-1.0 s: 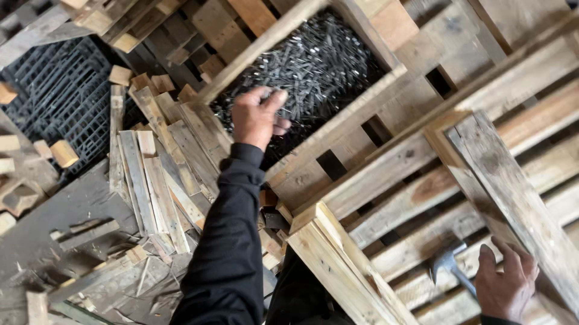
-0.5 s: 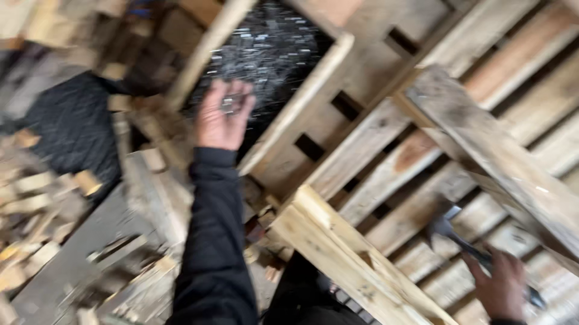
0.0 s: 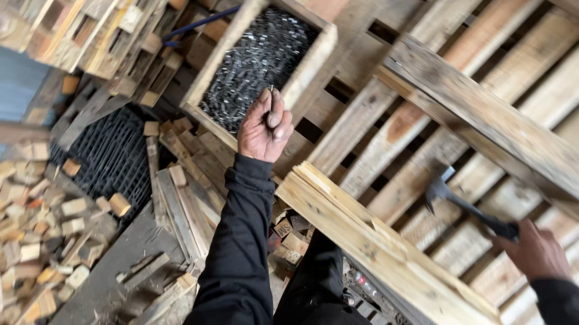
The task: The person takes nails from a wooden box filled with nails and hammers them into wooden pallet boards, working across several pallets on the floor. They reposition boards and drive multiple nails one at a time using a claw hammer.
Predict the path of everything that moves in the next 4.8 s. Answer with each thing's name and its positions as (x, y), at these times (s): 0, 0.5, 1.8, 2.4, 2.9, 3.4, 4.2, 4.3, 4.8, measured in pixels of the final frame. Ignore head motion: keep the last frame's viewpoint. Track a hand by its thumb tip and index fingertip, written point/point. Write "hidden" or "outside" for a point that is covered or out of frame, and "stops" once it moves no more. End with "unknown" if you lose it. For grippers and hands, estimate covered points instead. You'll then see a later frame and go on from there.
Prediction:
claw hammer with black grip: (479, 216) outside outside outside outside outside outside outside outside
handful of metal nails: (269, 110) outside outside (446, 298) (458, 308) (461, 302) stops
left hand: (260, 94)/(274, 98) outside outside outside/(463, 302) (457, 313)/(464, 304) (470, 307)/(465, 299) (472, 310)/(465, 304) (471, 305)/(464, 302) (481, 323)/(473, 318)
right hand: (491, 237)/(519, 232) outside outside outside outside outside outside outside outside

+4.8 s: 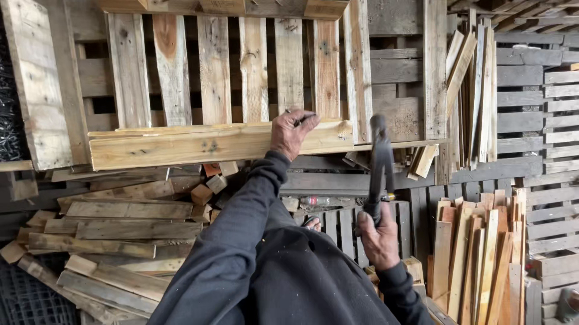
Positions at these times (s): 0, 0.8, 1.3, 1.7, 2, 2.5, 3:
claw hammer with black grip: (376, 181) (477, 203) (531, 198) (525, 160) (357, 177) (352, 173) (320, 150)
handful of metal nails: (300, 118) (306, 123) (283, 92) (284, 90) (284, 92) (283, 92) (237, 144)
left hand: (318, 119)/(315, 122) (314, 119)/(317, 109) (289, 88)/(286, 76) (285, 91)/(279, 81) (288, 91)/(284, 88) (288, 88)/(284, 89) (227, 129)/(230, 134)
right hand: (361, 211)/(363, 210) (421, 215)/(403, 206) (496, 189)/(463, 184) (476, 184)/(457, 184) (373, 181)/(368, 192) (364, 187)/(365, 200) (325, 169)/(325, 180)

